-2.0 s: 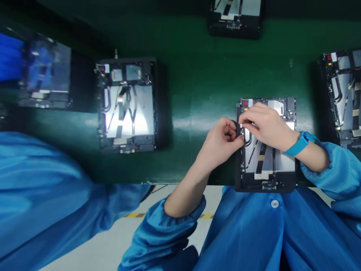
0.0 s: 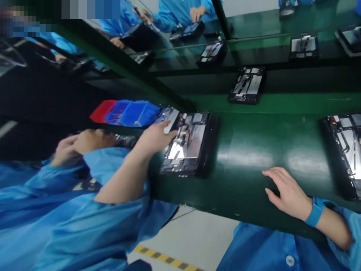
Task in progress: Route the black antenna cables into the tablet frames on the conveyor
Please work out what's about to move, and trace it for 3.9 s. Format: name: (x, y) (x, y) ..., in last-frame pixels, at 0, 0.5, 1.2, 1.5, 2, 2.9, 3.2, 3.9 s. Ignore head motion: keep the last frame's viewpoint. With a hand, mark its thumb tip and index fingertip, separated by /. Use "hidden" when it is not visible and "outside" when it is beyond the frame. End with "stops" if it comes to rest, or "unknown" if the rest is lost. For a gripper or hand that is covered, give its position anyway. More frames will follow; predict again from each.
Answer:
open black tablet frame with silver panel: (248, 85) (253, 82) (286, 182) (287, 192) stops
left hand: (179, 129)/(178, 121) (237, 86)/(230, 91) (264, 200)/(259, 202) (267, 198)/(266, 192) (266, 177)/(266, 181) (267, 171)/(262, 164) (267, 167)/(263, 164) (265, 158)/(263, 166)
right hand: (269, 189)/(260, 175) (265, 187)/(256, 176) (302, 151)/(301, 143) (291, 146)/(290, 143) (279, 145)/(280, 147) (286, 175)/(282, 182) (286, 175)/(282, 181) (293, 174)/(289, 176)

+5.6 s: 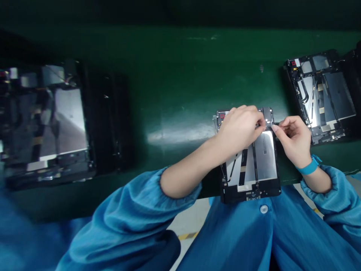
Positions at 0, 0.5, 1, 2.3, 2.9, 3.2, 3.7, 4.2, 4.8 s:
left hand: (262, 126)/(262, 129) (260, 122)/(260, 127) (261, 122)/(260, 127) (228, 116)/(228, 107) (211, 161)/(209, 165) (220, 176)/(216, 164) (224, 173)/(213, 172) (223, 163)/(213, 164) (220, 157)/(210, 158)
right hand: (273, 125)/(280, 127) (268, 126)/(272, 121) (263, 126)/(272, 123) (271, 120)/(278, 116) (216, 170)/(220, 170) (233, 165)/(235, 174) (223, 149)/(223, 158) (223, 146)/(222, 156) (224, 136)/(220, 144)

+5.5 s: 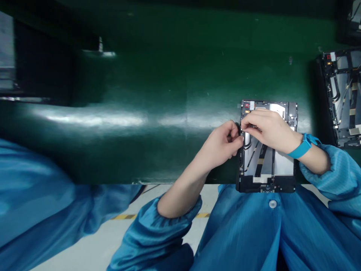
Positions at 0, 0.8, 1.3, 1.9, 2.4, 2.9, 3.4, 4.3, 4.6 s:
open black tablet frame with silver panel: (267, 147) (269, 146) (268, 146) (266, 149) (113, 100) (118, 93) stops
open black tablet frame with silver panel: (351, 19) (351, 19) (351, 19) (351, 19) (351, 19) outside outside (280, 141) (276, 139)
left hand: (242, 141)/(233, 137) (244, 131)/(232, 124) (250, 122)/(235, 122) (243, 136)/(242, 122) (103, 24)/(105, 22) (347, 4)/outside outside/(274, 1) (247, 134)/(243, 132) (249, 127)/(245, 131)
right hand: (246, 126)/(243, 132) (253, 117)/(249, 115) (256, 115)/(247, 113) (277, 155)/(290, 127) (262, 137)/(254, 131) (262, 135)/(258, 123) (269, 130)/(268, 116) (292, 111)/(300, 96) (291, 113)/(297, 99)

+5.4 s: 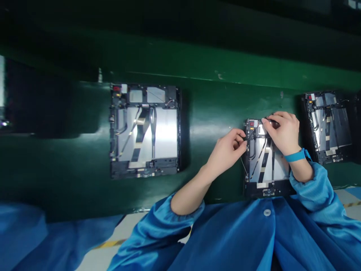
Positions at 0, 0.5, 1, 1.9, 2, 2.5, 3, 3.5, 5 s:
open black tablet frame with silver panel: (266, 157) (268, 156) (268, 154) (268, 155) (269, 154) (269, 156) (262, 154) (257, 155) (257, 154)
left hand: (245, 144)/(244, 140) (249, 144)/(243, 138) (248, 141)/(242, 138) (248, 132)/(246, 140) (247, 132)/(246, 139) (247, 132)/(248, 140) (237, 134)/(239, 130) (247, 148)/(249, 146) (268, 130)/(267, 133)
right hand: (262, 119)/(266, 120) (271, 133)/(269, 137) (271, 143)/(268, 147) (274, 145)/(273, 150) (274, 146)/(274, 151) (277, 148)/(277, 153) (273, 149)/(275, 152) (271, 137)/(268, 140) (275, 132)/(278, 129)

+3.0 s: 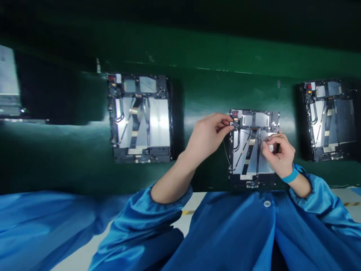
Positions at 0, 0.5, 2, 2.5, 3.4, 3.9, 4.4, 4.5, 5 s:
left hand: (229, 127)/(231, 123) (239, 142)/(241, 139) (262, 124)/(262, 127) (262, 124)/(261, 127) (217, 152)/(223, 152) (220, 159)/(210, 139) (228, 165)/(222, 146) (228, 165)/(222, 146) (227, 152)/(220, 145)
right hand: (265, 144)/(267, 148) (264, 131)/(259, 134) (269, 126)/(273, 123) (267, 128)/(272, 124) (243, 149)/(239, 142) (235, 155)/(234, 164) (228, 147)/(224, 154) (229, 146)/(224, 155) (228, 140)/(224, 148)

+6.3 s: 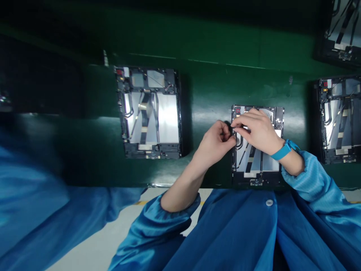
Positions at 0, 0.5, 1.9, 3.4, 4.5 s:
open black tablet frame with silver panel: (258, 147) (257, 147) (260, 147) (143, 112) (143, 112)
open black tablet frame with silver panel: (342, 29) (342, 29) (342, 29) outside (266, 148)
left hand: (234, 139)/(226, 134) (236, 129)/(224, 123) (232, 135)/(235, 127) (289, 23)/(284, 33) (243, 151)/(246, 155)
right hand: (236, 125)/(232, 129) (242, 120)/(235, 123) (273, 140)/(289, 120) (261, 137)/(258, 127) (260, 106)/(263, 106)

